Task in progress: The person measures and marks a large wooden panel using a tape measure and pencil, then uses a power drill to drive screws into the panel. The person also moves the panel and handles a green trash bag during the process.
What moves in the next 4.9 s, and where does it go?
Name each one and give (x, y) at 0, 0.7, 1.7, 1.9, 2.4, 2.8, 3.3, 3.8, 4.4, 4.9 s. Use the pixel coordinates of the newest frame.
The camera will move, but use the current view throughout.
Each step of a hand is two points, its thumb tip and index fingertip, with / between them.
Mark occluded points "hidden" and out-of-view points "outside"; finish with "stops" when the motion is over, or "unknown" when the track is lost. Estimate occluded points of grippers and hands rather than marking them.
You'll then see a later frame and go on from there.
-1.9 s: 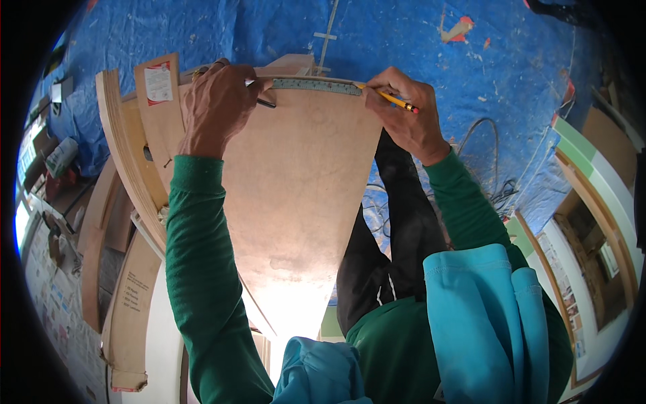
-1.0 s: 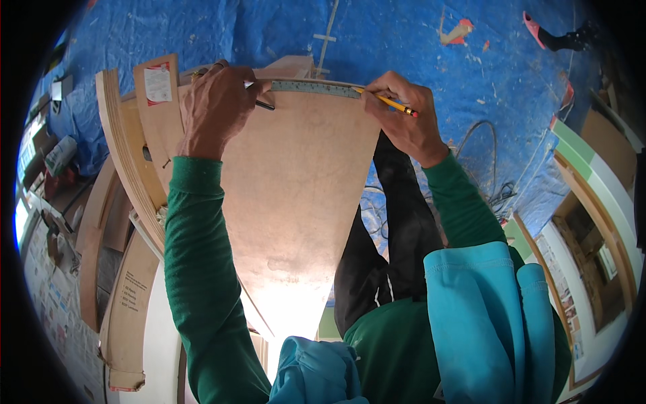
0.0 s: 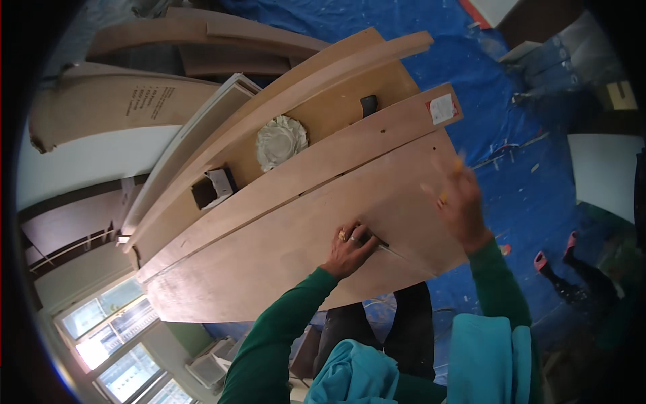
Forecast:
yellow and black tape measure: (363, 236) (370, 237) (364, 235) (364, 236) (362, 233) (355, 230) (351, 228) (351, 230) (353, 230) (324, 316)
yellow pencil: (459, 162) (356, 54) hidden hidden hidden (501, 263) (482, 253) (483, 253) (476, 292) (451, 286)
left hand: (372, 251)/(377, 241) (379, 247)/(380, 238) (376, 244)/(374, 236) (376, 245)/(374, 237) (376, 241)/(374, 234) (367, 236)/(367, 230) (360, 232)/(360, 229) (362, 234)/(359, 230) (361, 233)/(362, 230) (329, 318)/(325, 316)
right hand: (430, 187)/(435, 159) (365, 65)/(350, 58) (353, 65)/(352, 60) (351, 64)/(349, 60) (371, 74)/(367, 60) (496, 252)/(497, 247) (479, 244)/(482, 242) (479, 245)/(482, 243) (477, 278)/(474, 274) (428, 313)/(429, 313)

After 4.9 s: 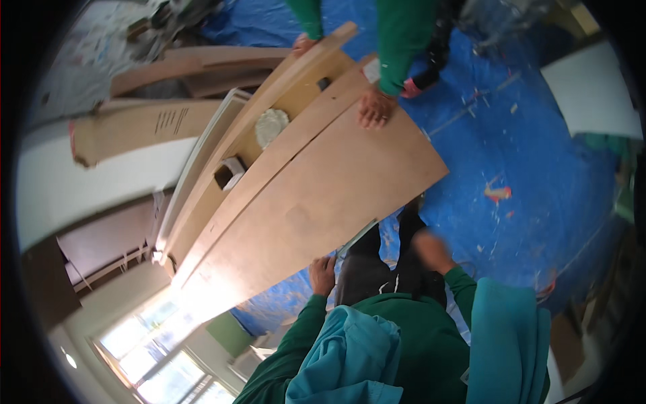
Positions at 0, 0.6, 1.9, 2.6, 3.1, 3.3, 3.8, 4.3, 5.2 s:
yellow and black tape measure: (331, 259) (342, 321) (352, 344) (357, 347) (355, 346) (356, 345) (348, 343) (355, 341) (287, 349)
yellow pencil: (433, 212) (408, 211) (262, 102) (264, 100) (264, 100) (265, 98) (274, 87) (290, 196) (226, 279)
left hand: (334, 259)/(332, 259) (338, 318)/(342, 320) (346, 340)/(355, 346) (348, 342)/(356, 348) (347, 341)/(356, 347) (350, 340)/(359, 346) (343, 340)/(353, 343) (345, 335)/(354, 334) (281, 348)/(288, 346)
right hand: (417, 239)/(420, 241) (404, 228)/(407, 220) (268, 107)/(263, 102) (269, 107)/(265, 100) (269, 107)/(265, 100) (270, 106)/(265, 99) (280, 93)/(271, 87) (294, 201)/(282, 192) (226, 282)/(227, 278)

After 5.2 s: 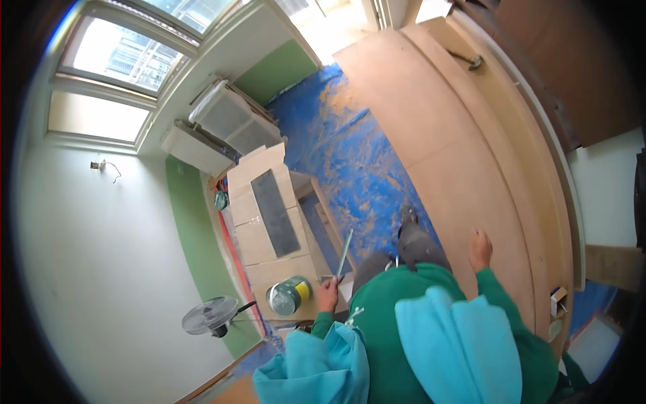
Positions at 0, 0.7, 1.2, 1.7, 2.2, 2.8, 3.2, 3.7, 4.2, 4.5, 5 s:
yellow and black tape measure: (333, 284) (271, 139) (305, 46) (321, 22) (311, 10) (336, 11) (364, 13) (371, 34) stops
yellow pencil: (475, 232) (418, 163) (372, 119) (319, 79) (318, 41) (320, 71) (333, 65) (324, 57) (329, 65) stops
left hand: (334, 276)/(334, 280) (278, 132)/(277, 137) (307, 47)/(305, 49) (324, 23)/(321, 25) (312, 12)/(312, 14) (334, 13)/(336, 13) (359, 16)/(362, 15) (367, 37)/(371, 37) (365, 40)/(370, 40) stops
right hand: (473, 232)/(475, 231) (409, 129)/(415, 141) (371, 111)/(370, 119) (338, 85)/(333, 77) (335, 48)/(335, 44) (323, 65)/(322, 67) (340, 70)/(346, 67) (330, 53)/(330, 54) (334, 61)/(333, 63) stops

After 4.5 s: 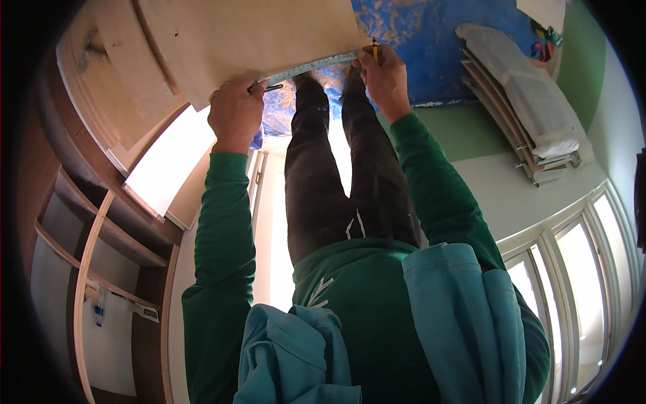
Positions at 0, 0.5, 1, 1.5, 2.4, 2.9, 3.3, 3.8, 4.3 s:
yellow pencil: (376, 52) (377, 53) (403, 42) (361, 46) (358, 49) (356, 50) stops
right hand: (361, 53)/(363, 55) (363, 52)/(364, 56) (383, 35)/(370, 48) (349, 49)/(345, 44) (347, 55)/(346, 51) (344, 55)/(343, 51) stops

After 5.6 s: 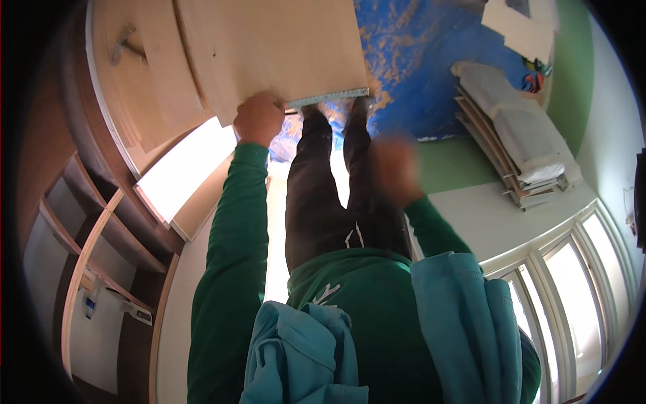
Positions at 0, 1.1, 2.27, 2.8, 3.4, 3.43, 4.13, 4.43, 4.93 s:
yellow and black tape measure: (275, 106) (331, 158) outside outside hidden hidden hidden hidden hidden
left hand: (282, 102)/(274, 103) (346, 152)/(340, 155) outside outside unknown
right hand: (378, 148)/(378, 140) (505, 122)/(501, 117) unknown

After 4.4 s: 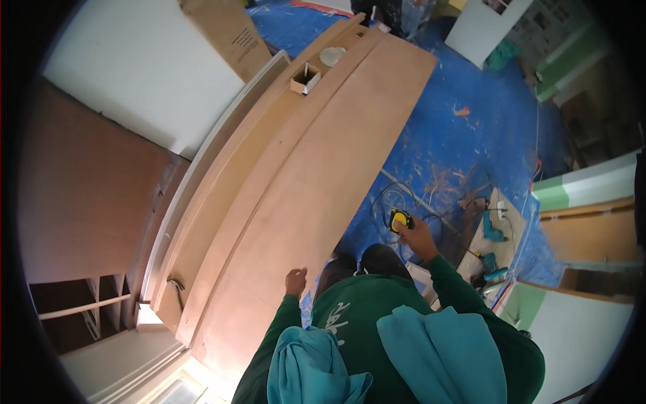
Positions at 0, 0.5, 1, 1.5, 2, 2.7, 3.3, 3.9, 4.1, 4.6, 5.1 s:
yellow and black tape measure: (401, 221) (372, 106) (311, 75) (305, 81) stops
narrow plywood strip with white label: (266, 162) (266, 162) (266, 162) (266, 162) (266, 162) (246, 210) (249, 218) (286, 252) (280, 286) (312, 259) (309, 255)
left hand: (306, 270)/(303, 272) (329, 303)/(331, 307) (408, 289)/(407, 292) (420, 269)/(420, 274) (407, 295)/(405, 296) (405, 336)/(410, 335) (381, 350)/(391, 346) (247, 347)/(258, 339) (258, 344)/(260, 338) (262, 341)/(266, 336) (261, 337)/(266, 333)
right hand: (396, 224)/(401, 223) (371, 105)/(373, 115) (318, 78)/(313, 71) (320, 83)/(315, 74) (330, 186)/(329, 181) (250, 199)/(243, 182) (243, 202)/(248, 189) (263, 232)/(271, 217) (284, 257)/(289, 247) (292, 268)/(296, 254) (311, 287)/(317, 280)

